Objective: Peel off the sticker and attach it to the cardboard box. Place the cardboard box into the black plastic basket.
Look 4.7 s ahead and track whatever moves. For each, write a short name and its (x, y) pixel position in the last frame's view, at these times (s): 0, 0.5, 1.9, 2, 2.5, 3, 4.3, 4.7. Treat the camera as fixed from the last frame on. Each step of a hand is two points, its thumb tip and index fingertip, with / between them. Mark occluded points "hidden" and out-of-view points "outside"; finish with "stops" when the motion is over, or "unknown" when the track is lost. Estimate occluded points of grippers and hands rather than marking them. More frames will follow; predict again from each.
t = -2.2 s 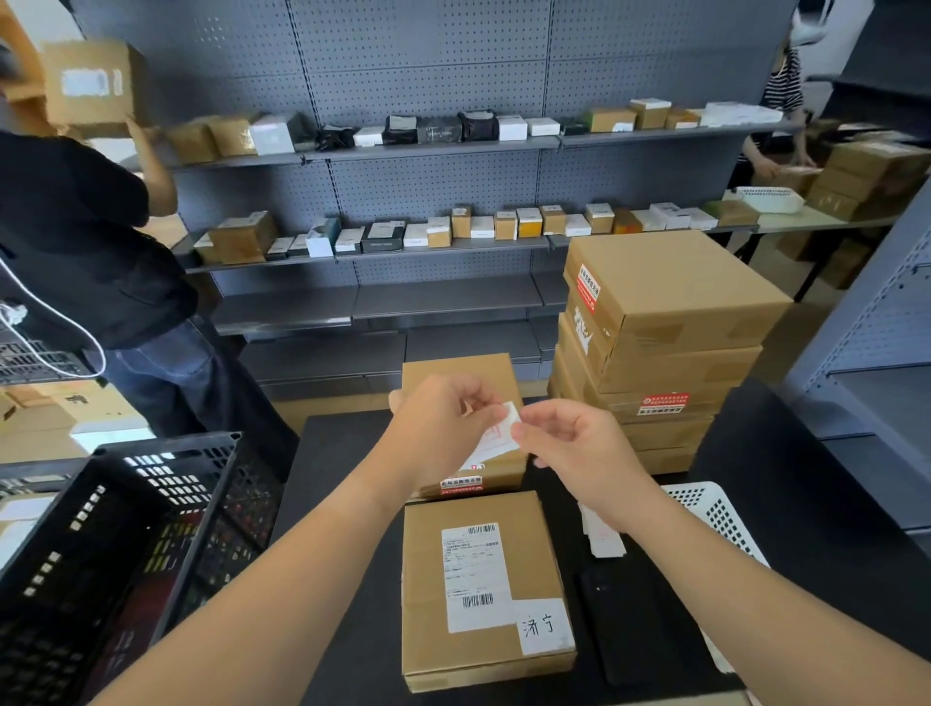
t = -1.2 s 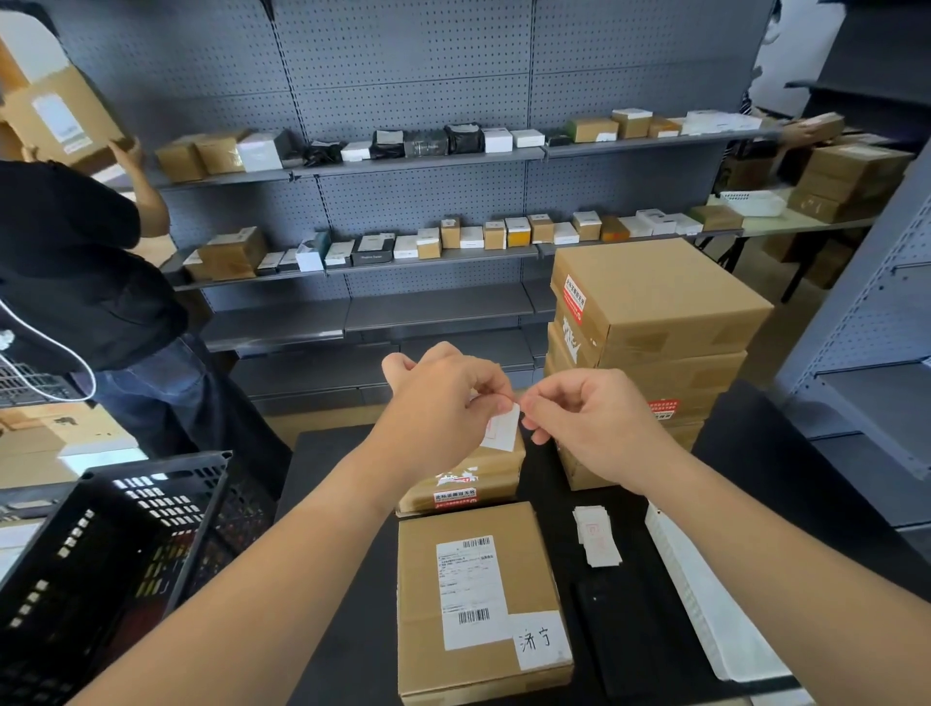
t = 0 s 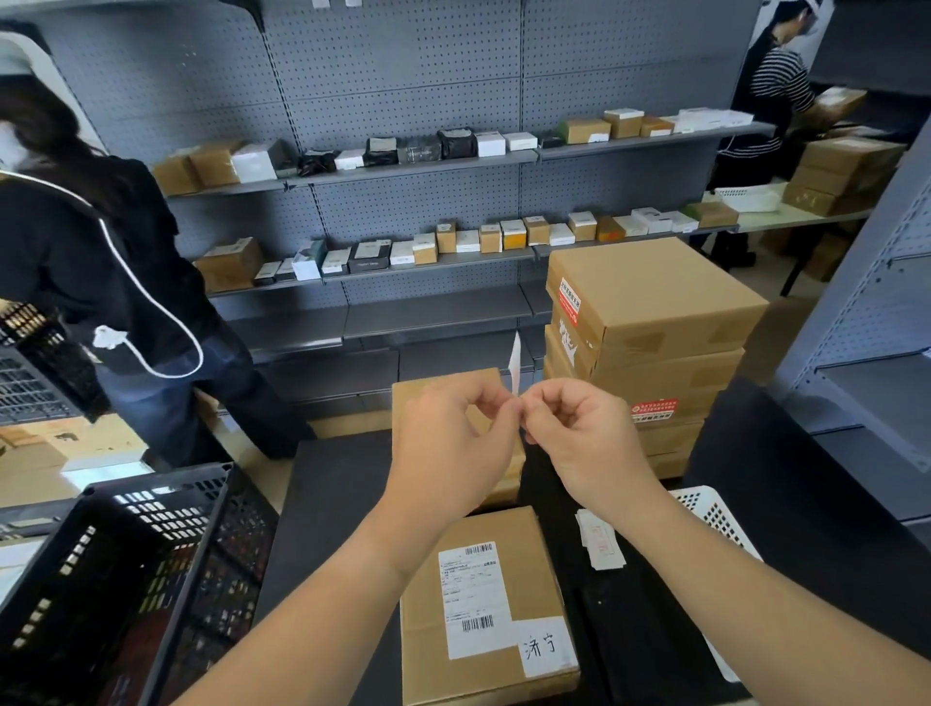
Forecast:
white sticker with red stamp: (515, 367) (649, 455) (662, 545) (655, 543) (550, 534) (517, 529) (505, 520) (506, 524)
sticker backing paper: hidden (664, 456) (743, 572) hidden hidden hidden hidden hidden
left hand: (518, 400)/(524, 418) (625, 439)/(631, 457) (640, 530)/(650, 542) (629, 527)/(639, 534) (542, 522)/(551, 526) (488, 525)/(491, 540) (484, 523)/(477, 505) (480, 521)/(480, 510)
right hand: (525, 400)/(517, 414) (683, 462)/(676, 475) (740, 578)/(730, 580) (698, 559)/(694, 550) (551, 527)/(554, 527) (541, 522)/(543, 520) (524, 515)/(540, 486) (524, 526)/(522, 508)

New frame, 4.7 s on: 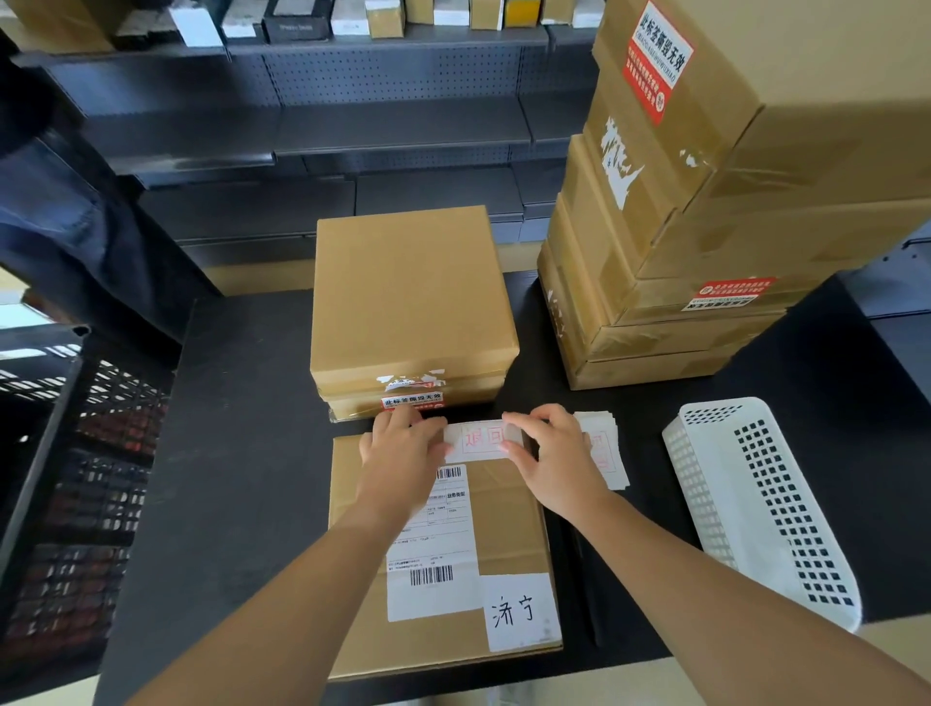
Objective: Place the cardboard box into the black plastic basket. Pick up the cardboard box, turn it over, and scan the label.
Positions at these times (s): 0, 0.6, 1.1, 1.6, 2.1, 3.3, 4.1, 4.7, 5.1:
cardboard box with handwritten label: (444, 550) (444, 550) (435, 555) (292, 620) hidden hidden outside outside outside
white sticker with red stamp: (482, 440) (487, 449) (487, 449) (352, 424) hidden hidden outside outside outside
left hand: (444, 433)/(446, 416) (352, 535)/(309, 511) (357, 571)/(330, 533) (168, 679)/(119, 628) unknown
right hand: (506, 440)/(505, 414) (525, 519)/(550, 483) (520, 566)/(544, 527) (431, 573)/(453, 504) outside unknown

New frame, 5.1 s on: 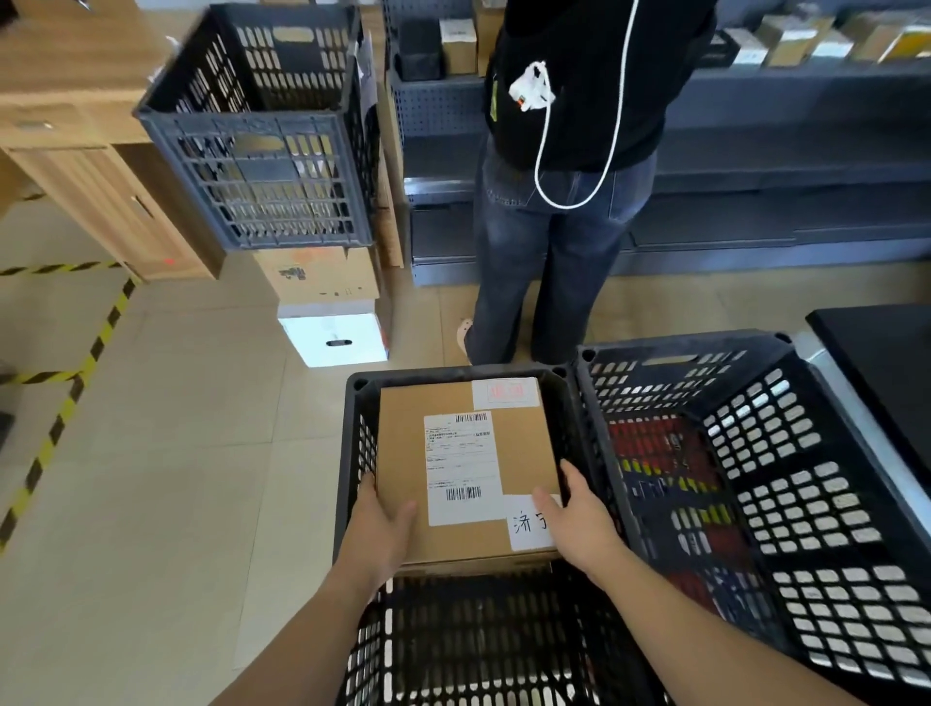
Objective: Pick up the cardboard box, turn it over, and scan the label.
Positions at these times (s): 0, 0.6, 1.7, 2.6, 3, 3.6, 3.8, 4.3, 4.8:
cardboard box with handwritten label: (468, 472) (511, 578) hidden hidden hidden hidden hidden hidden hidden
white sticker with red stamp: (505, 393) (573, 439) hidden hidden hidden hidden hidden hidden hidden
left hand: (410, 498)/(374, 467) (622, 138)/(587, 105) unknown
right hand: (538, 488)/(564, 459) (726, 146)/(730, 99) unknown

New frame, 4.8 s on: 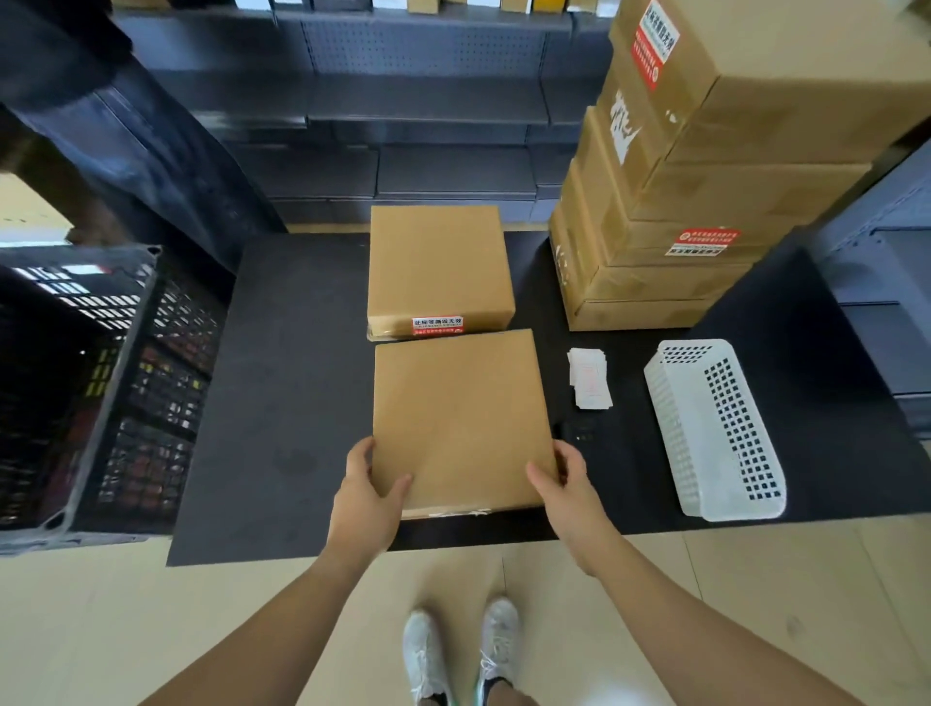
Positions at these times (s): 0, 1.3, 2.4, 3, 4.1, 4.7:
black handheld scanner: (594, 469) (594, 469) (587, 469) (601, 460) (555, 447) (561, 460)
left hand: (407, 475)/(377, 439) (391, 461)/(383, 432) (415, 489)/(419, 460) (416, 489)/(412, 464) (411, 487)/(420, 451) (409, 480)/(423, 447)
right hand: (529, 460)/(545, 438) (501, 472)/(538, 442) (559, 459)/(609, 451) (571, 457)/(603, 447) (527, 454)/(565, 424) (539, 470)/(574, 439)

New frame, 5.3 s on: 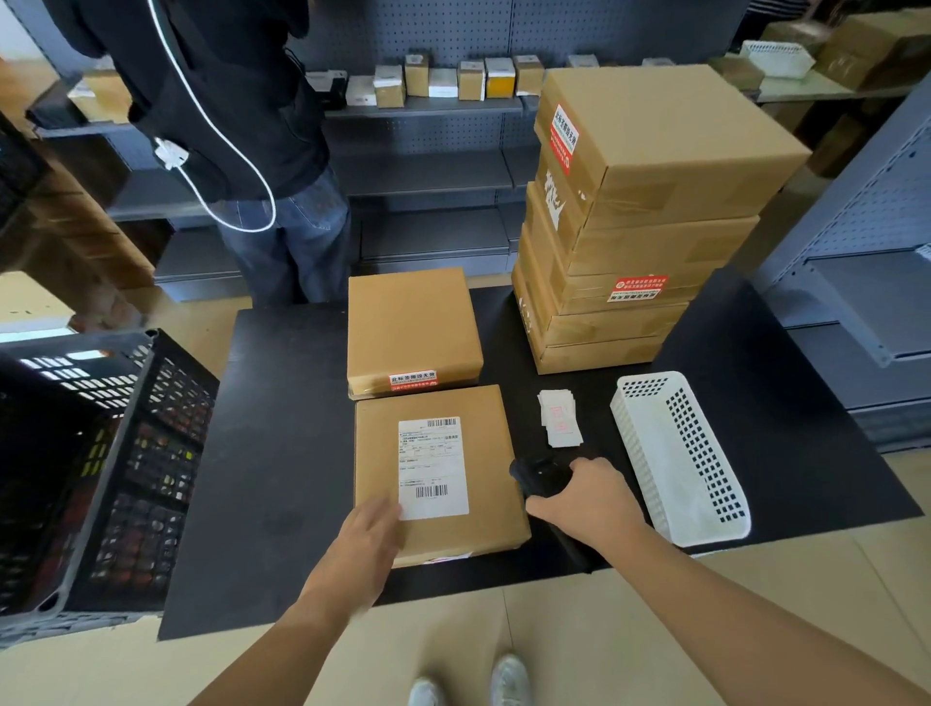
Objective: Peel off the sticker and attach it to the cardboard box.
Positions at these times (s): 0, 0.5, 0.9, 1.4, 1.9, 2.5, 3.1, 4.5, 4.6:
black handheld scanner: (556, 505) (568, 505) (574, 506) stops
white sticker with red stamp: hidden hidden hidden (565, 419) (568, 421) (572, 363) (551, 292) (564, 315) (556, 323)
left hand: (387, 531)/(402, 495) (388, 552)/(396, 512) (476, 460)/(473, 440) (556, 406)/(551, 389) (553, 399)/(549, 399) (548, 352)/(551, 336) (554, 236)/(555, 256) (530, 150)/(547, 188) (546, 151)/(556, 197)
right hand: (527, 500)/(567, 475) (540, 493)/(581, 481) (550, 464)/(585, 457) (566, 438)/(582, 441) (588, 433)/(586, 452) (593, 379)/(591, 382) (595, 264)/(591, 262) (598, 228)/(578, 238) (620, 208)/(602, 205)

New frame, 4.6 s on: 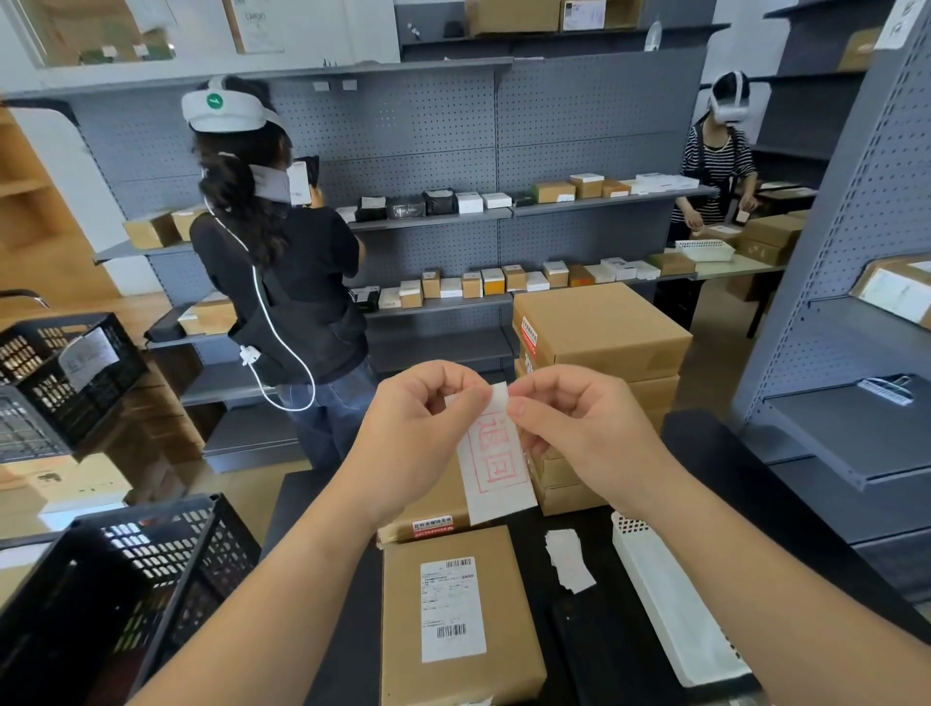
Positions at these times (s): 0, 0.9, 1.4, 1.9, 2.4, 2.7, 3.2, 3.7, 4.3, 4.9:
white sticker with red stamp: (493, 454) (498, 440) (503, 430) (522, 386) (558, 437) (621, 479) (637, 522) (619, 543) (552, 518) (500, 559)
sticker backing paper: hidden hidden hidden hidden hidden (638, 509) (750, 593) (705, 612) hidden hidden
left hand: (480, 385)/(486, 402) (521, 384)/(527, 400) (521, 383)/(524, 369) (521, 397)/(523, 392) (539, 414)/(550, 424) (588, 458)/(603, 468) (605, 507)/(613, 509) (596, 532)/(608, 537) (530, 510)/(539, 516) (472, 572)/(487, 574)
right hand: (513, 404)/(507, 403) (541, 399)/(533, 412) (535, 395)/(529, 409) (524, 394)/(519, 401) (567, 427)/(564, 437) (664, 497)/(659, 511) (773, 617)/(766, 620) (712, 601)/(709, 614) (584, 527)/(577, 555) (509, 545)/(506, 545)

